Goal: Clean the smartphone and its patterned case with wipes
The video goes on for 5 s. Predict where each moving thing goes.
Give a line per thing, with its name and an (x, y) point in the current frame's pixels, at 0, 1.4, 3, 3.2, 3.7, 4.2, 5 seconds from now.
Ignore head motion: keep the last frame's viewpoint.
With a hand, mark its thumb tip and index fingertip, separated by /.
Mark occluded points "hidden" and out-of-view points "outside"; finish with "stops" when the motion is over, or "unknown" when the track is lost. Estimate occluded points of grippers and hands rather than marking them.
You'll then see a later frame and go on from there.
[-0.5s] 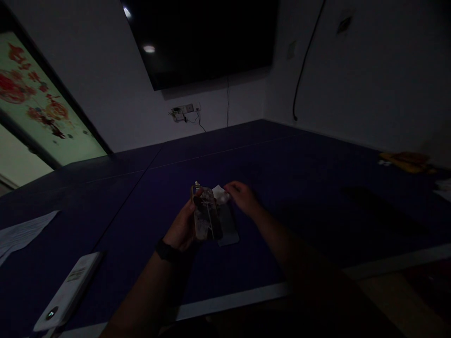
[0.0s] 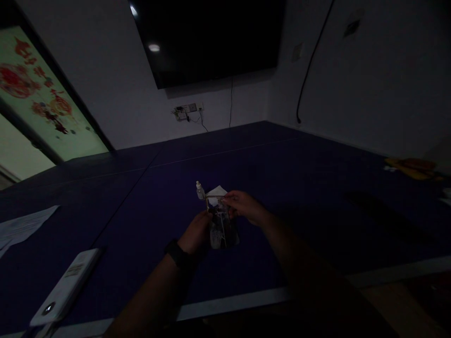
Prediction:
patterned phone case: (221, 223) (225, 227) (220, 226) (219, 222) (218, 210) (218, 208) (221, 219)
gray smartphone: (232, 230) (226, 227) (222, 227) (222, 222) (219, 209) (212, 207) (213, 219)
left hand: (217, 212)/(224, 212) (221, 225)/(214, 235) unknown
right hand: (220, 199)/(220, 200) (221, 209)/(223, 208) (217, 201)/(218, 202) (216, 199)/(217, 198) (223, 190)/(222, 186) (217, 199)/(219, 201) (215, 201)/(222, 209)

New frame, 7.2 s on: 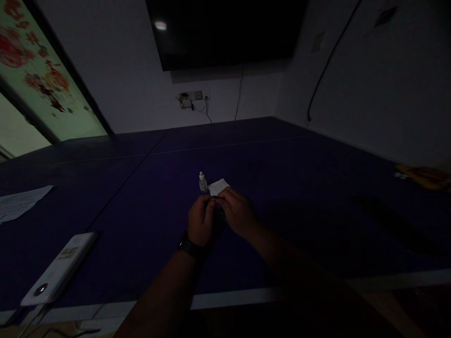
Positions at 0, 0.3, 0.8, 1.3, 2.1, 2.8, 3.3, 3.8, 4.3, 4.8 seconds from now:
patterned phone case: (218, 210) (219, 207) (217, 201) (224, 209) (211, 193) (208, 218) (211, 223) (217, 225) (217, 233) (210, 224)
gray smartphone: (218, 210) (219, 207) (217, 201) (224, 209) (211, 193) (208, 218) (211, 223) (217, 225) (217, 233) (210, 224)
left hand: (213, 201)/(216, 202) (215, 200)/(213, 194) (204, 195)/(208, 194) (215, 198)/(218, 201) (187, 189)/(189, 187) (193, 191)/(192, 198) (205, 194)/(208, 195) (216, 209)/(216, 204) (219, 210)/(215, 204) (199, 203)/(198, 194)
right hand: (215, 197)/(216, 204) (219, 192)/(222, 200) (228, 185)/(223, 186) (230, 183)/(229, 188) (225, 195)/(229, 195) (218, 224)/(229, 231) (212, 240)/(229, 251) (214, 243)/(226, 251) (235, 195)/(238, 193) (241, 190)/(245, 182)

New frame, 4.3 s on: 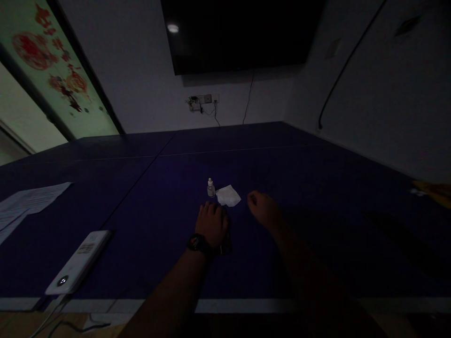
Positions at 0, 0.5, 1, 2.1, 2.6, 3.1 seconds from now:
patterned phone case: (223, 238) (217, 230) stops
gray smartphone: (223, 238) (217, 230) stops
left hand: (226, 216)/(223, 210) (207, 208)/(206, 198) (194, 200)/(194, 190) (189, 209)/(189, 199) (180, 230)/(181, 214) (180, 230)/(181, 215)
right hand: (243, 202)/(245, 199) (248, 197)/(253, 188) (248, 198)/(252, 188) (253, 197)/(253, 188) (253, 202)/(254, 191) (254, 218)/(255, 204)

